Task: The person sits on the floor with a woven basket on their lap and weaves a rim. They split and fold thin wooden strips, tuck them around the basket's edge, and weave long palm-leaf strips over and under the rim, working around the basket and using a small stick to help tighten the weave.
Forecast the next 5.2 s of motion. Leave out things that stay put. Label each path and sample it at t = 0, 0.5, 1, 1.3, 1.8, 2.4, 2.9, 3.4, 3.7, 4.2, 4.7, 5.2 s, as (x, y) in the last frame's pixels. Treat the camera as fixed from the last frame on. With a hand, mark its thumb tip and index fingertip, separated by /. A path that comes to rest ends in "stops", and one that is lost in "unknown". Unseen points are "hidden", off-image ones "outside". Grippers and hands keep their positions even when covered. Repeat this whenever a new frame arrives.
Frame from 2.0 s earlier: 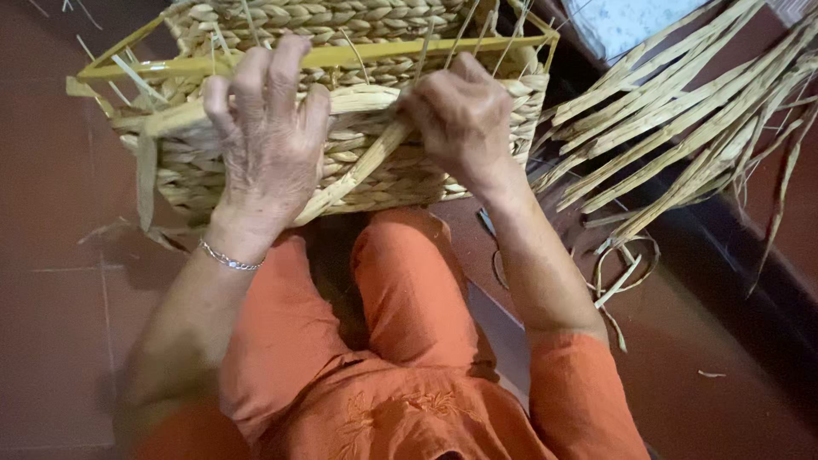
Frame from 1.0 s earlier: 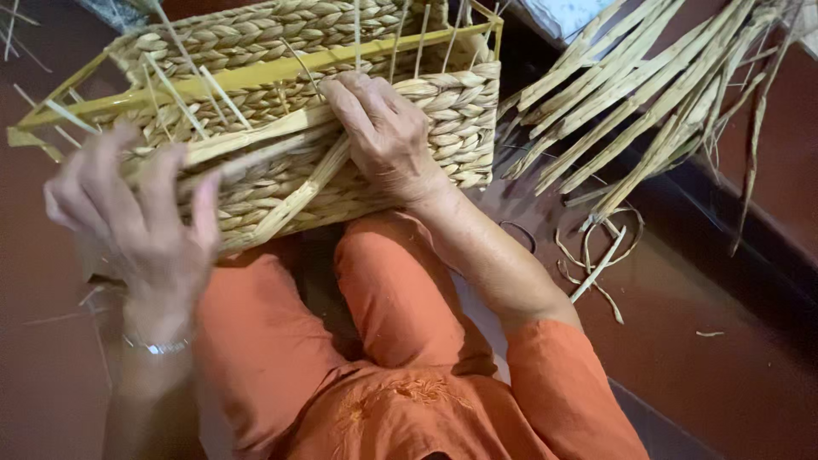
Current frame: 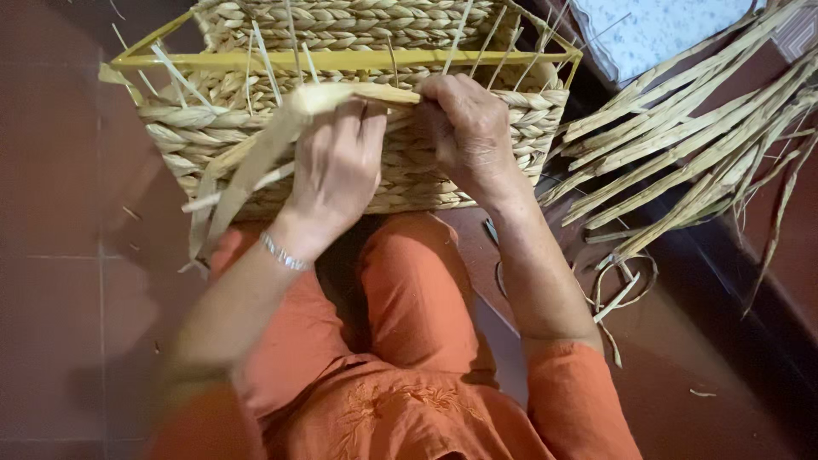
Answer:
long dried palm-leaf strip: (284, 121) (264, 108) (318, 166) (303, 178) (304, 168) (274, 139) (178, 125) (152, 141) (306, 305) (278, 234) (372, 132) (323, 165)
shorter tapered palm-leaf strip: (230, 158) (264, 200) (287, 83) (283, 140) (188, 134) (142, 142) (253, 132) (230, 154) (216, 168) (208, 186) (245, 153) (245, 153)
short tan stick-like stalk: (243, 188) (373, 127) (328, 203) (326, 207) (344, 176) (288, 148) (250, 142) (273, 178) (248, 89) (289, 56) (395, 39) (421, 38)
left hand: (366, 126)/(375, 99) (387, 126)/(390, 120) (287, 106)/(279, 89) (280, 140)/(276, 143) (321, 192)/(281, 151) (291, 174)/(258, 127) (142, 161)/(112, 135) (118, 176)/(106, 147) (301, 315)/(304, 283) (334, 76)/(352, 72) (376, 136)/(349, 60) (315, 185)/(312, 167)
right hand: (435, 105)/(425, 93) (419, 97)/(414, 84) (393, 98)/(402, 99) (409, 89)/(415, 93) (402, 86)/(397, 74) (376, 127)/(369, 105) (387, 116)/(386, 97) (395, 134)/(379, 86) (382, 122)/(382, 96) (396, 131)/(391, 106) (393, 86)/(422, 78) (413, 83)/(428, 89)

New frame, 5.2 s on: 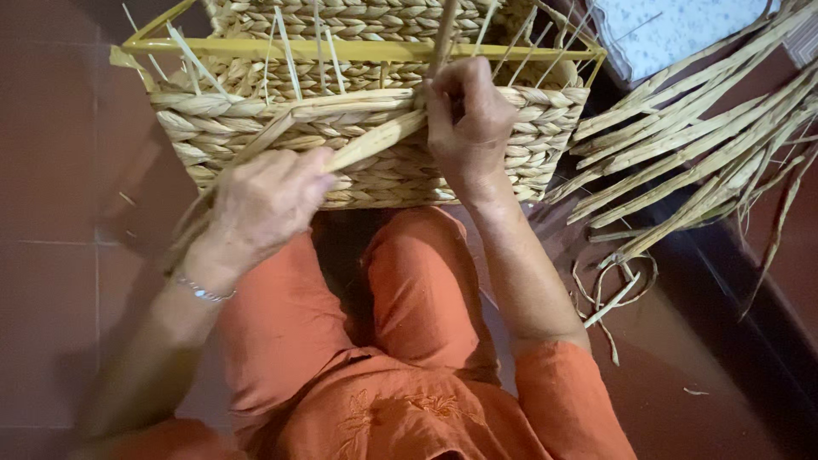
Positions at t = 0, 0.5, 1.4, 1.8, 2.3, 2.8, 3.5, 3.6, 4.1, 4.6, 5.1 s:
woven basket with yellow frame: (363, 97) (363, 99) (363, 88) (380, 88) (383, 84) (386, 79) (385, 79) (382, 78) (382, 79) (384, 89) (370, 97)
long dried palm-leaf strip: (335, 160) (188, 156) (341, 262) (266, 209) (274, 221) (399, 85) (398, 80) (396, 80) (391, 91) (341, 62) (287, 62)
short tan stick-like stalk: (445, 33) (436, 21) (436, 21) outside outside outside stops
left hand: (326, 180)/(323, 161) (146, 183)/(121, 175) (379, 134)/(391, 100) unknown
right hand: (430, 78)/(446, 85) (408, 119)/(390, 87) (399, 143)/(414, 129) (390, 143)/(405, 126) (402, 146)/(410, 134) (431, 127)/(435, 106) (437, 112)/(418, 69) (434, 114)/(412, 69) (411, 105)/(403, 83) (474, 103)/(477, 84) (563, 124)/(571, 112)

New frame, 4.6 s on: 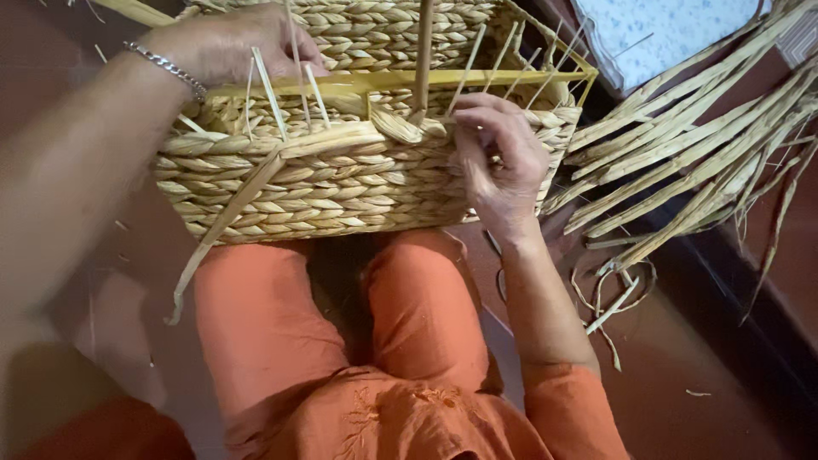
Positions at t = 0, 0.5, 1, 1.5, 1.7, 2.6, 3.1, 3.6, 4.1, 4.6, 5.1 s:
woven basket with yellow frame: (371, 115) (357, 122) (362, 125) (367, 118) (360, 117) (353, 116) (355, 111) (359, 112) (362, 111) (353, 101) (355, 105)
long dried palm-leaf strip: (326, 87) (272, 87) (158, 54) (209, 46) (191, 76) (222, 73) (237, 112) (261, 224) (189, 104) (297, 215) (219, 364)
thin pale wooden strip: hidden hidden hidden hidden hidden hidden hidden (344, 191) (346, 186) (348, 181) (349, 175)
left hand: (336, 86)/(341, 73) (259, 76)/(277, 75) (284, 79)/(259, 49) (272, 61)/(267, 56) (263, 78)/(232, 89) (297, 65)/(295, 69) (337, 142)/(326, 132) (326, 232)/(317, 222) (171, 109)/(158, 119) (391, 229)/(374, 230) (268, 391)/(272, 351)
right hand: (462, 127)/(464, 110) (554, 143)/(562, 132) (425, 151)/(421, 136) (358, 77)/(372, 69) (363, 88)/(374, 76) (376, 90)/(374, 77) (376, 76)/(370, 61) (363, 80)/(379, 64) (365, 77)/(373, 64) (368, 68)/(377, 53) (364, 71)/(374, 57)

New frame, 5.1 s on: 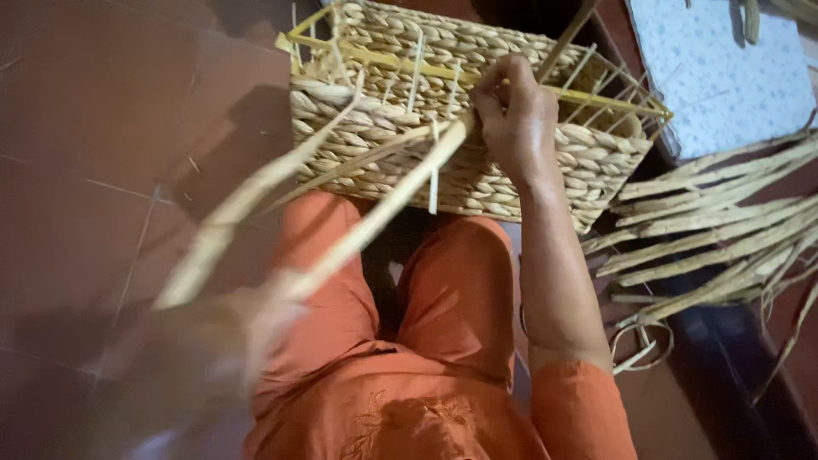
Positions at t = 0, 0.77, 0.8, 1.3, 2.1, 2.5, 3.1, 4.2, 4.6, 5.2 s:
woven basket with yellow frame: (460, 112) (464, 126) (464, 126) (442, 127) (453, 124) stops
long dried palm-leaf strip: (288, 291) (388, 378) (386, 376) (242, 148) (331, 113) (345, 111) (343, 137) (280, 64) (270, 102) (263, 122)
shorter tapered palm-leaf strip: (345, 166) (345, 166) (345, 166) (345, 166) (376, 152) (376, 147) (316, 176) (345, 199) (362, 201) (363, 196)
left hand: (314, 332)/(324, 300) (376, 407)/(387, 376) (375, 402)/(386, 371) (167, 181)/(164, 157) (337, 127)/(360, 93) (363, 162)/(350, 149) (391, 182)/(397, 181) (428, 141)/(428, 145) (387, 128)/(379, 100) (360, 126)/(353, 119)
right hand: (475, 88)/(488, 79) (410, 172)/(422, 159) (398, 184)/(405, 163) (613, 126)/(603, 117) (445, 112)/(451, 104) (454, 116)/(454, 103) (444, 145)/(448, 130) (461, 118)/(461, 112) (447, 132)/(449, 115) (444, 97)/(457, 86)

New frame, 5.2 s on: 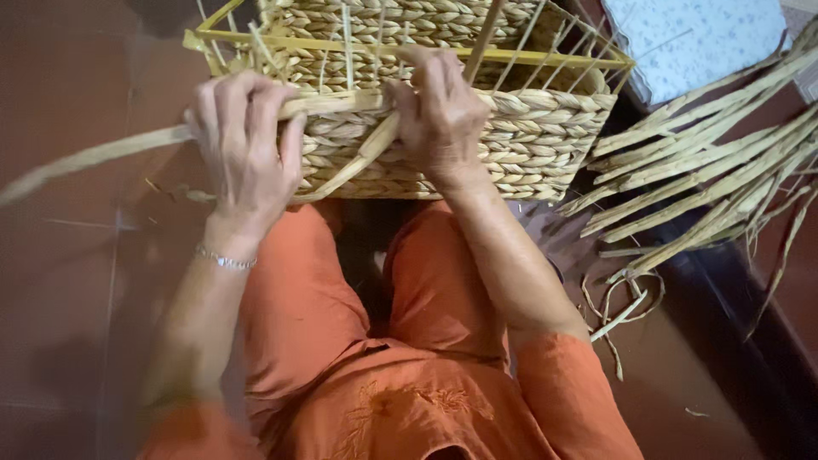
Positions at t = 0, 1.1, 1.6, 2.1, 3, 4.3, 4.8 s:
woven basket with yellow frame: (412, 95) (411, 108) (412, 95) (408, 91) (415, 92) (437, 110) (433, 104)
long dried palm-leaf strip: (198, 128) (234, 152) (219, 186) (331, 141) (257, 96) (249, 169) (198, 209)
shorter tapered palm-leaf strip: (326, 189) (242, 90) (276, 111) (305, 90) (306, 160) (319, 194) (311, 160)
left hand: (307, 115)/(296, 109) (339, 123)/(343, 106) (359, 96)/(359, 89) (317, 136)/(303, 99) (235, 93)/(216, 106) (279, 172)/(264, 169) (285, 174)/(280, 165)
right hand: (393, 70)/(404, 56) (382, 117)/(383, 99) (396, 97)/(390, 81) (377, 102)/(369, 89) (586, 104)/(623, 90) (412, 91)/(423, 79) (406, 128)/(397, 107)

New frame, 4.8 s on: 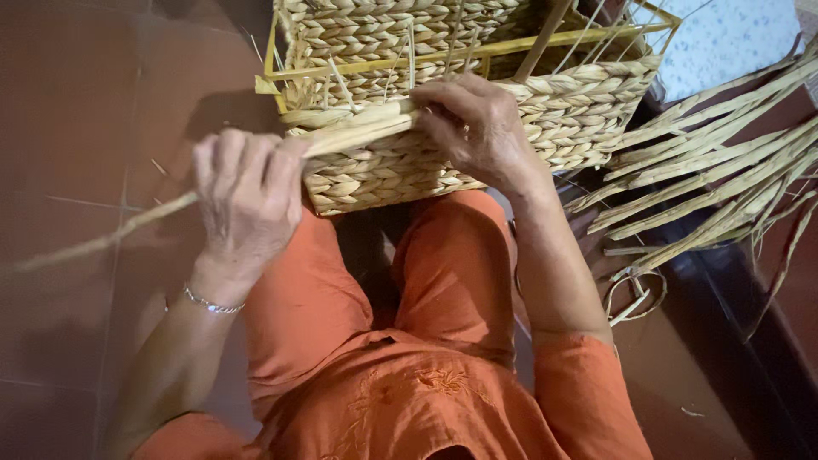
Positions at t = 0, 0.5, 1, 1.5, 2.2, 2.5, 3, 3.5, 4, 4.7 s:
woven basket with yellow frame: (454, 92) (456, 86) (460, 85) (457, 94) (451, 110) (441, 114) (457, 108) (456, 87) stops
long dried palm-leaf strip: (217, 185) (213, 136) (208, 80) (226, 141) (237, 162) (248, 175) (240, 137) (235, 205) (380, 132) (308, 139)
shorter tapered palm-leaf strip: (326, 144) (291, 147) (294, 186) (347, 174) (337, 181) (349, 173) (334, 124) (268, 118) (281, 144) (334, 183)
left hand: (303, 155)/(300, 146) (392, 114)/(399, 100) (412, 132)/(412, 130) (338, 129)/(327, 115) (292, 147)/(281, 143) (339, 198)/(329, 183) (300, 129)/(287, 132) (380, 104)/(378, 91) (362, 127)/(374, 118) (299, 152)/(295, 148)
right hand: (425, 115)/(418, 94) (435, 103)/(430, 87) (429, 94)/(425, 80) (410, 103)/(412, 100) (410, 109)/(403, 93) (390, 127)/(386, 98) (401, 130)/(396, 107) (409, 107)/(407, 90) (404, 92)/(401, 80) (388, 91)/(398, 92)

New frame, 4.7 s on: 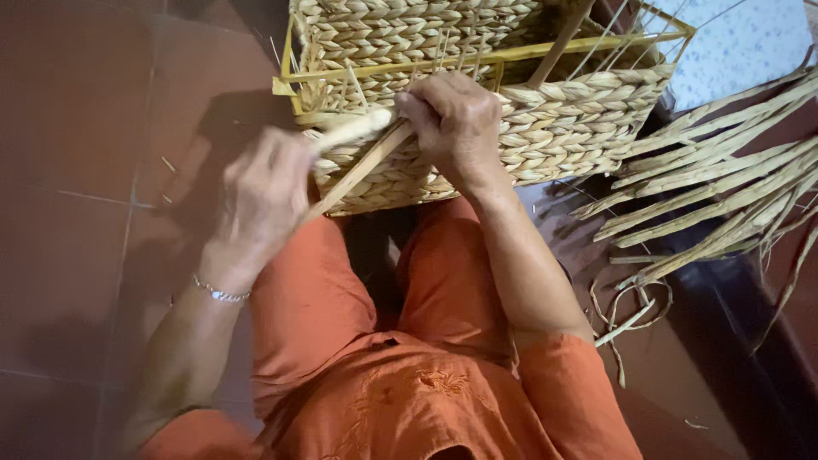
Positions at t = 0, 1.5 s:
long dried palm-leaf strip: (320, 143) (196, 122)
shorter tapered palm-leaf strip: (343, 187) (355, 137)
left hand: (310, 156)/(306, 151) (346, 117)/(355, 107)
right hand: (400, 97)/(410, 98) (389, 116)/(387, 101)

